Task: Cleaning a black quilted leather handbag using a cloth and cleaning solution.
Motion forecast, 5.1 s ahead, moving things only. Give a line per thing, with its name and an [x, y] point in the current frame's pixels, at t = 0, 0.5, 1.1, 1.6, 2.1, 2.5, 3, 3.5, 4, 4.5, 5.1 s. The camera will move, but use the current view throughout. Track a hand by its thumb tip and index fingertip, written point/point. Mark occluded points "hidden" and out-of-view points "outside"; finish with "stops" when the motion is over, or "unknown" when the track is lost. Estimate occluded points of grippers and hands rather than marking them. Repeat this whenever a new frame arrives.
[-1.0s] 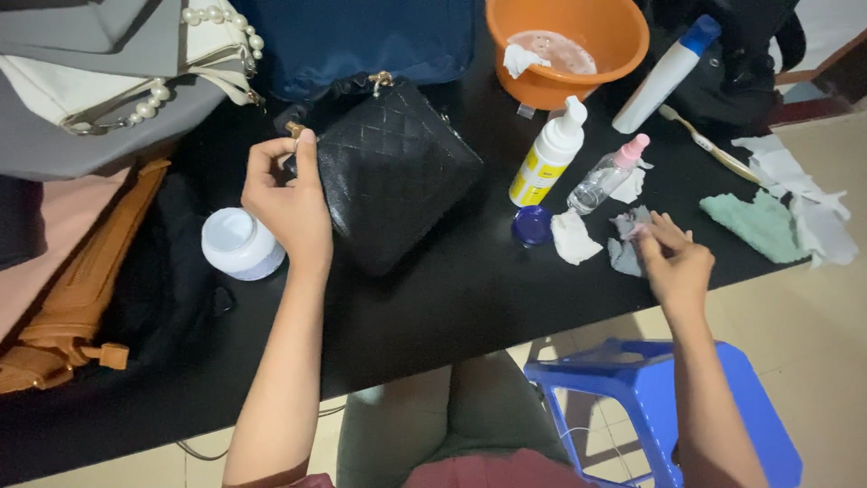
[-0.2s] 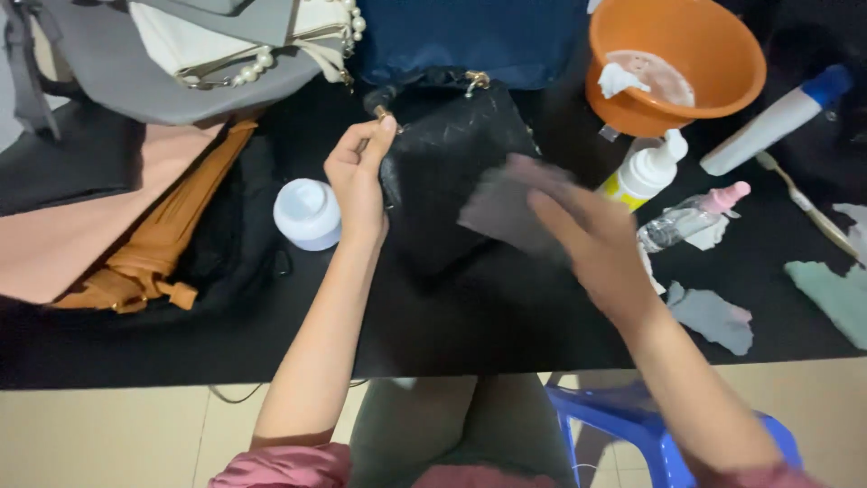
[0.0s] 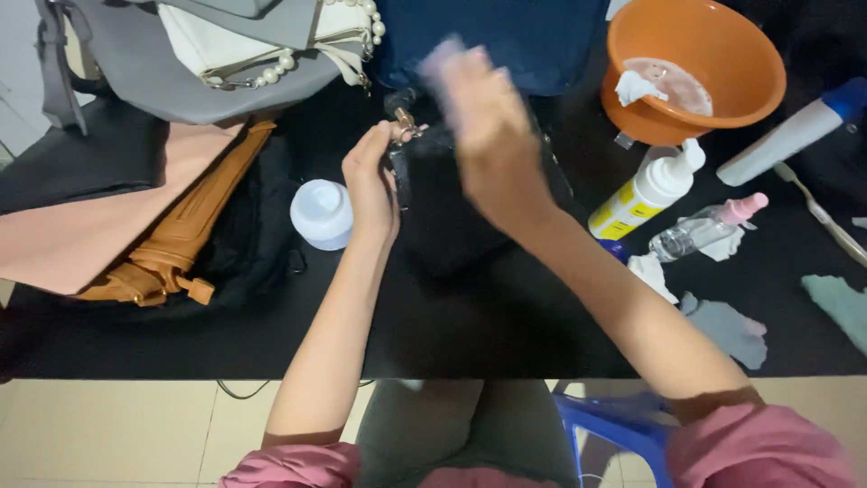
black quilted leather handbag: [461, 190] [486, 171] [482, 180] [482, 183] [482, 187] [484, 187] [484, 189] [481, 188] [480, 192] [474, 213] [472, 210]
grey-pink cleaning cloth: [447, 76] [412, 165] [421, 203] [431, 226] [444, 258] [458, 276] [467, 290] [490, 284] [452, 62] [465, 138] [468, 159]
left hand: [390, 123]/[397, 135] [361, 116]/[406, 117] [371, 120]/[412, 132] [413, 125]/[418, 141] [414, 121]/[419, 139] [414, 121]/[419, 137] [417, 123]/[423, 139] [420, 127]/[417, 142] [419, 129]/[412, 156] stops
right hand: [465, 130]/[447, 86] [428, 201]/[391, 168] [442, 227]/[399, 206] [455, 249]/[410, 233] [466, 279]/[426, 268] [481, 299]/[441, 287] [493, 307]/[448, 298] [524, 268]/[489, 256] [490, 106]/[469, 59] [475, 177]/[429, 124] [478, 179]/[437, 144]

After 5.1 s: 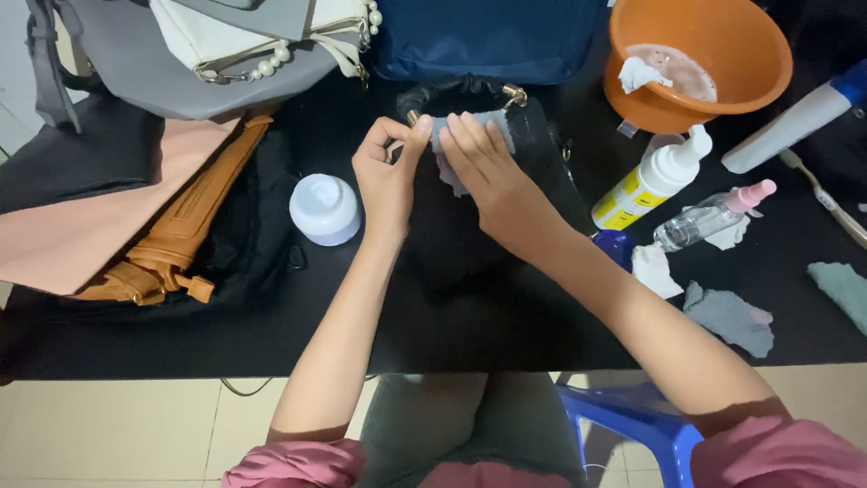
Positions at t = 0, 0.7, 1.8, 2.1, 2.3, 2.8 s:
black quilted leather handbag: [474, 201] [482, 194] [487, 184] stops
grey-pink cleaning cloth: [470, 149] [478, 179] [499, 230] [508, 249] [513, 257] [526, 277]
right hand: [480, 169]/[437, 134] [484, 201]/[448, 172] [507, 253]/[467, 230] [511, 272]/[476, 249] [514, 284]/[481, 260] [533, 309]/[506, 275]

